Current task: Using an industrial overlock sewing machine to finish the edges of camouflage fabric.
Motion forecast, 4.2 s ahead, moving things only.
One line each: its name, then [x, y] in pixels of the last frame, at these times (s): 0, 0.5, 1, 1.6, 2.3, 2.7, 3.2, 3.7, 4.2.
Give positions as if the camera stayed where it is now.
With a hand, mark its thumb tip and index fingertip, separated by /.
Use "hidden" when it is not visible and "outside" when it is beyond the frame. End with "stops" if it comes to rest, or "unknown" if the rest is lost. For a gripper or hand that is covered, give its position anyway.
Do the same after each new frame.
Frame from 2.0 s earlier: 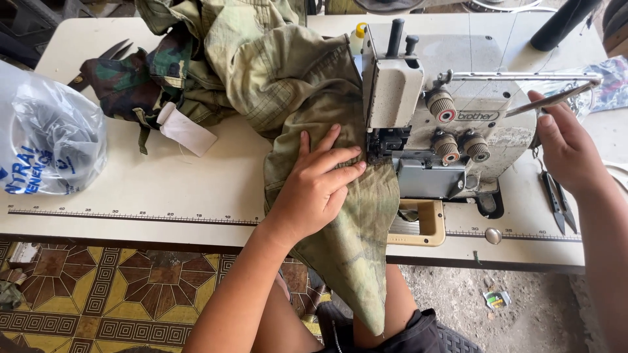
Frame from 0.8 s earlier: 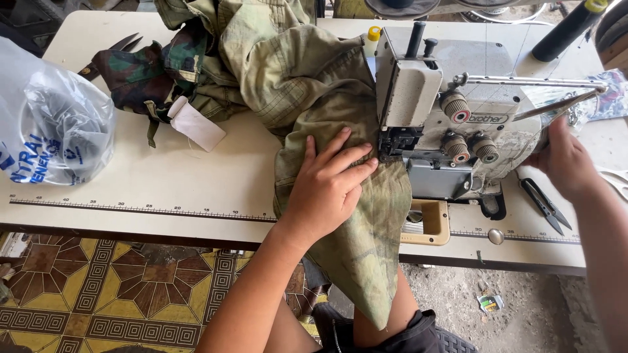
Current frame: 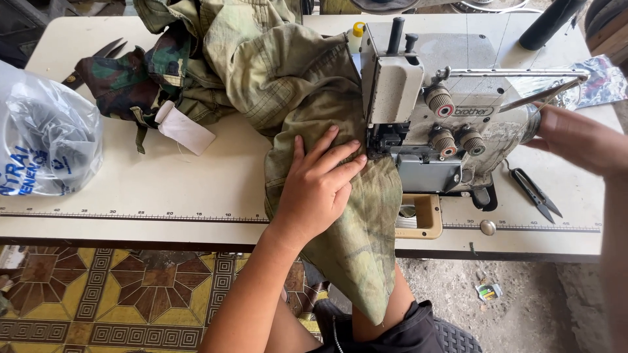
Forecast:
green camouflage garment: [302, 126] [304, 126] [315, 130] [309, 136] [309, 128] stops
right hand: [541, 123]/[514, 119] [530, 118]/[506, 118] [538, 129]/[510, 115] [536, 108]/[510, 132] [532, 130]/[511, 117] [534, 136]/[517, 114] [532, 120]/[511, 125] [534, 123]/[514, 100] [531, 134]/[513, 110]

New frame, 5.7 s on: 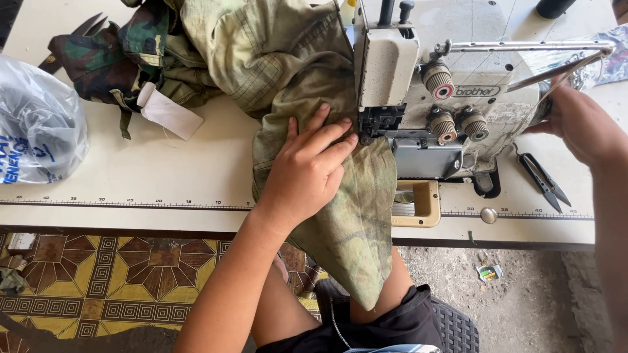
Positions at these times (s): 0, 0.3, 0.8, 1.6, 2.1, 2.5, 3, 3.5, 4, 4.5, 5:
green camouflage garment: [296, 106] [296, 105] [294, 105] [293, 105] [294, 105] [291, 106] [291, 108] [299, 109] [320, 114] [346, 165] [322, 130]
sewing machine handwheel: [543, 106] [546, 99] [544, 102] [540, 104] [539, 106] [540, 105] [541, 106] [544, 108] [543, 113] [536, 116] [529, 118]
right hand: [551, 87]/[526, 104] [545, 108]/[532, 105] [540, 123]/[520, 82] [561, 70]/[525, 113] [554, 73]/[526, 127] [556, 74]/[527, 131] [561, 69]/[520, 119] [570, 68]/[520, 90] [568, 77]/[519, 114] unknown

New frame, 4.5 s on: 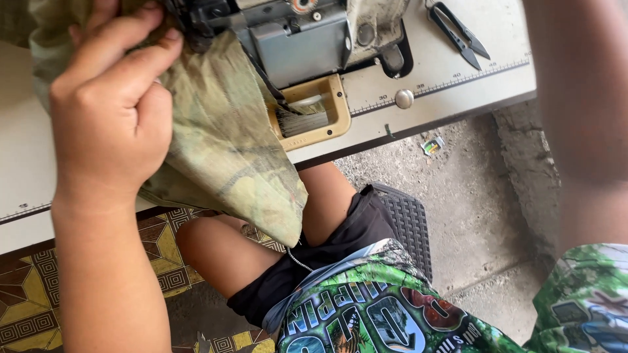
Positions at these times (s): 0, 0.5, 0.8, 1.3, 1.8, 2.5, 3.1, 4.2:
green camouflage garment: [186, 88] [108, 40] [58, 28] [43, 18] outside outside outside outside
left hand: [144, 63]/[180, 41] [147, 75]/[178, 43] [152, 78]/[177, 43] [153, 83]/[179, 46] [154, 82]/[178, 43] [155, 78]/[175, 40] [144, 70]/[159, 29] [154, 77]/[173, 39]

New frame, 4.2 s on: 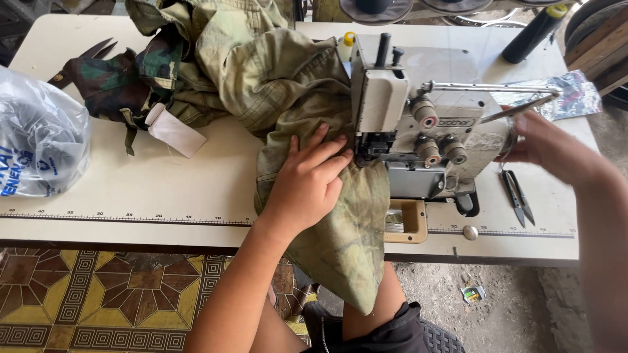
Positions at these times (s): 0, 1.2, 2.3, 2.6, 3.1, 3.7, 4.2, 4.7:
green camouflage garment: [292, 120] [299, 117] [296, 117] [297, 117] [295, 120] [304, 126] [318, 139] [319, 142]
left hand: [332, 171]/[351, 156] [329, 171]/[351, 156] [330, 170]/[351, 155] [331, 168]/[352, 155] [329, 171]/[350, 156] [335, 176]/[345, 169] [333, 144]/[343, 140] [330, 126]/[341, 122]
right hand: [515, 124]/[493, 130] [518, 119]/[494, 148] [514, 133]/[500, 135] [521, 128]/[503, 131] [535, 119]/[514, 157] [379, 310]/[381, 325] [354, 298]/[354, 305] [355, 269]/[354, 280]

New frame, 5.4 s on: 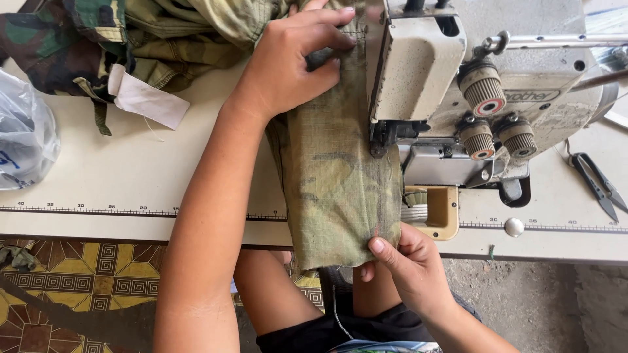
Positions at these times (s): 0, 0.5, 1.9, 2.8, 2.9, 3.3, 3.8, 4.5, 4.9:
green camouflage garment: [324, 113] [306, 80] [292, 79] [293, 72] [297, 68] [287, 63] [241, 68] [268, 77] [268, 83]
black thread snips: [599, 185] [599, 185] [599, 185] [599, 185] [599, 185] [599, 185] [599, 185] [578, 183] [588, 194]
left hand: [327, 61]/[349, 51] [367, 295]/[363, 180] [337, 186]/[343, 184] [328, 143]/[342, 138] [330, 133]/[343, 129] [305, 122]/[320, 123] [323, 92]/[353, 49] [276, 171]/[268, 168] [273, 174]/[269, 168]
right hand: [372, 241]/[374, 268] [371, 223]/[372, 248] [399, 198]/[390, 196] [457, 274]/[456, 270] [452, 280]/[451, 275] [432, 293]/[428, 284] [370, 341]/[365, 328] [561, 197]/[584, 168] [623, 207]/[566, 174]

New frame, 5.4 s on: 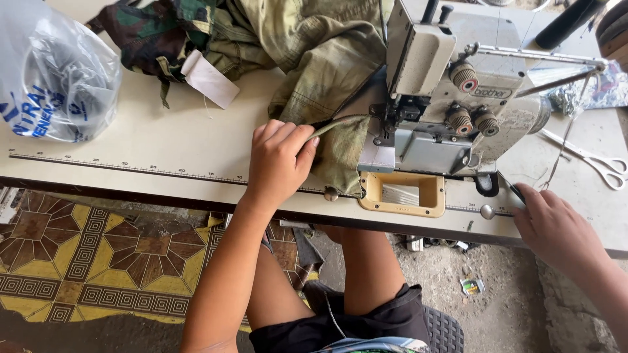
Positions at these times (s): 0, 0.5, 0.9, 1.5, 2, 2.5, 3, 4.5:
green camouflage garment: [314, 69] [303, 70] [297, 68] [260, 112] [228, 108] [228, 135] [223, 140] [236, 304]
black thread snips: [516, 193] [416, 184] [377, 121] [428, 264] [444, 264] [421, 249] [413, 257] [393, 237]
left hand: [314, 138]/[311, 137] [307, 141]/[306, 142] [310, 146]/[309, 143] [218, 269]/[221, 268] [308, 158]/[285, 119] [230, 305]/[228, 314] [220, 132]/[225, 127] [275, 282]/[222, 281]
right hand: [514, 212]/[520, 186] [416, 201]/[426, 171] [394, 130]/[392, 117] [417, 265]/[420, 240] [437, 272]/[446, 246] [416, 254]/[419, 233] [407, 262]/[411, 239] [390, 240]/[395, 221]

